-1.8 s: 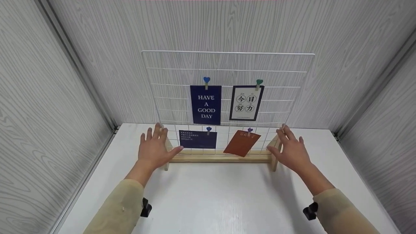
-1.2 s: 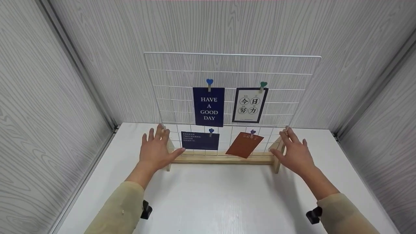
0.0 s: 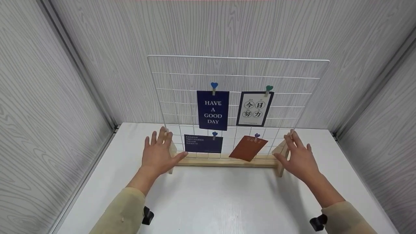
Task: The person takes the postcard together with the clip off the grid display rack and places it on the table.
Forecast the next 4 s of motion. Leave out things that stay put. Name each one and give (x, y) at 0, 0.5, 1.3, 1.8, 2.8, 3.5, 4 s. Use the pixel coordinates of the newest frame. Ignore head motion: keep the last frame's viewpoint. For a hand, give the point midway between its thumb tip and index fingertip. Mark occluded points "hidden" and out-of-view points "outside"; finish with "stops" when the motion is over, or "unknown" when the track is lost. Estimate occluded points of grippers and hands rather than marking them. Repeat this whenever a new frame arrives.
right hand: (278, 142) (277, 142) (277, 142) (280, 142) (282, 138) (283, 123) (267, 112)

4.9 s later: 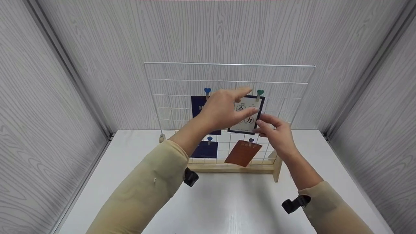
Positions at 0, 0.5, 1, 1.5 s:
left hand: (252, 95) (258, 89) (261, 88) (264, 89)

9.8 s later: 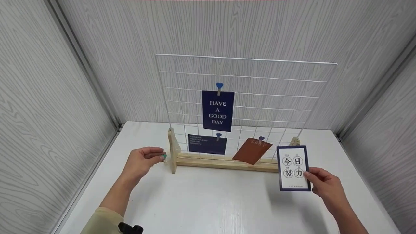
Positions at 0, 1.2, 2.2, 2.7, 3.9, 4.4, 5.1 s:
white postcard with navy border and Chinese characters: (293, 168) (302, 185) (310, 189) (306, 188) stops
wooden clip with green heart: (164, 157) (152, 173) (149, 176) (149, 175) (154, 181) stops
left hand: (161, 151) (149, 166) (147, 169) (147, 168) (152, 173) stops
right hand: (300, 167) (309, 185) (320, 186) (316, 185) stops

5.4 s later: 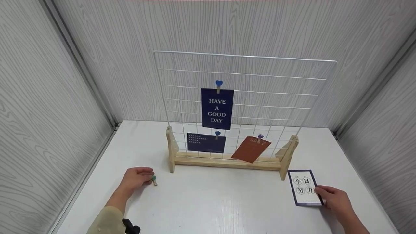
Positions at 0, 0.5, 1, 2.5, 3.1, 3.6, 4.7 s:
left hand: (150, 170) (148, 169) (147, 168) (156, 142) (166, 122) (183, 107) (206, 86)
right hand: (314, 183) (316, 183) (318, 184) (318, 167) (313, 154) (292, 144) (245, 120)

